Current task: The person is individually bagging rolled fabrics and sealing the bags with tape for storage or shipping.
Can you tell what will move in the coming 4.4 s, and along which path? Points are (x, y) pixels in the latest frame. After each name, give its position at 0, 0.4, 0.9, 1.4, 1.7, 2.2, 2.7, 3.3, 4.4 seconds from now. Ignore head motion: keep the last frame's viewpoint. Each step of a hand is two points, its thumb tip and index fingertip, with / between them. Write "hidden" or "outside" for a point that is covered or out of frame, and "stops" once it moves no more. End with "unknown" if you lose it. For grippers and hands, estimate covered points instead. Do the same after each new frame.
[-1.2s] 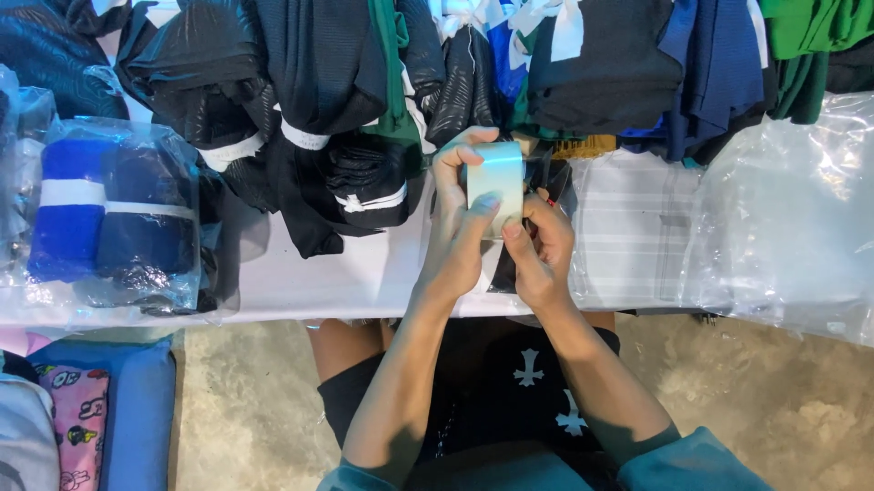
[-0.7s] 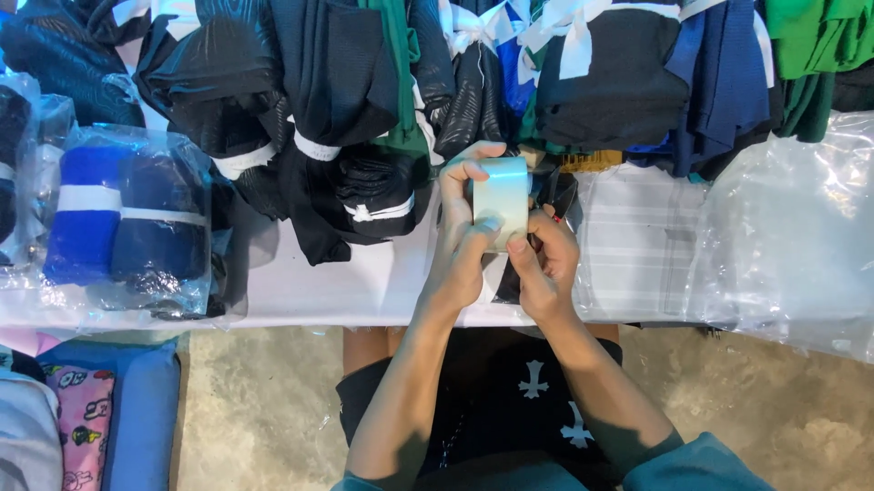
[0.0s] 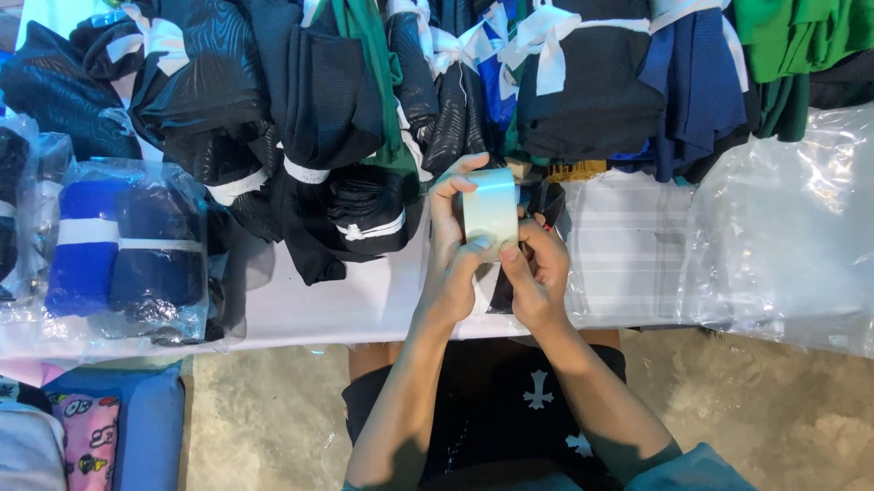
roll of clear packing tape: (490, 213) (523, 197) (511, 197) (543, 193) (539, 191) (533, 187) stops
scissors with red and green handles: (542, 218) (548, 235) (547, 229) (549, 241) (541, 236) (534, 230) (540, 241) (550, 237) (560, 237)
left hand: (487, 236)/(473, 191) (487, 225)/(454, 198) (465, 209)/(481, 189) (482, 214)/(483, 205) (479, 212)/(483, 205) (481, 213)/(483, 203) (478, 215)/(480, 209) (483, 206)/(478, 194) (469, 205)/(476, 210)
right hand: (507, 245)/(496, 256) (491, 246)/(492, 239) (497, 234)/(488, 231) (493, 224)/(494, 223) (488, 224)/(491, 222) (490, 225)/(485, 222) (493, 231)/(491, 220) (487, 222)/(498, 202) (496, 229)/(504, 220)

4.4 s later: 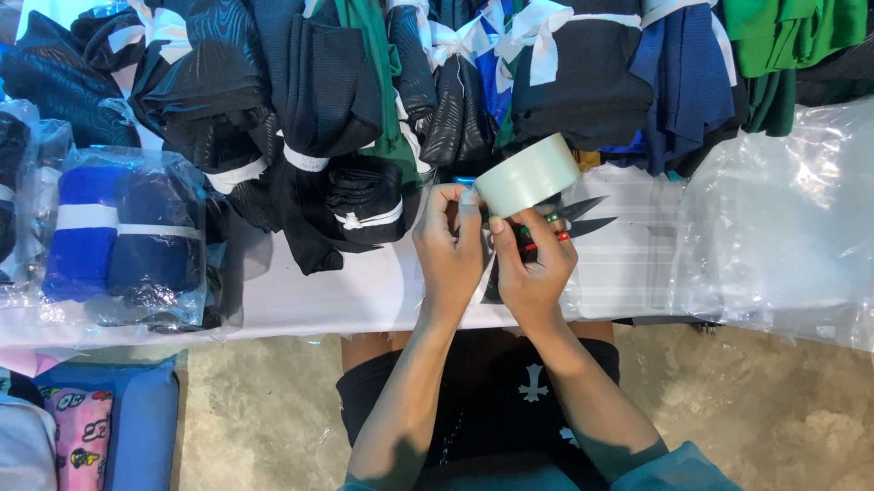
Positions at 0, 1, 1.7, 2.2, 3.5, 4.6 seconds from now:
roll of clear packing tape: (527, 176) (509, 207) (472, 201) (483, 199) (478, 190) (510, 230)
scissors with red and green handles: (559, 226) (555, 220) (582, 213) (588, 208) (574, 216) (589, 193)
left hand: (470, 194)/(477, 199) (499, 229)/(476, 157) (500, 222)/(436, 158) (518, 210)/(477, 224) (505, 198)/(476, 204) (526, 245)/(545, 221)
right hand: (496, 218)/(504, 209) (551, 211)/(540, 196) (523, 208)/(521, 189) (539, 195)/(531, 193) (543, 202)/(531, 205) (554, 176)/(543, 178)

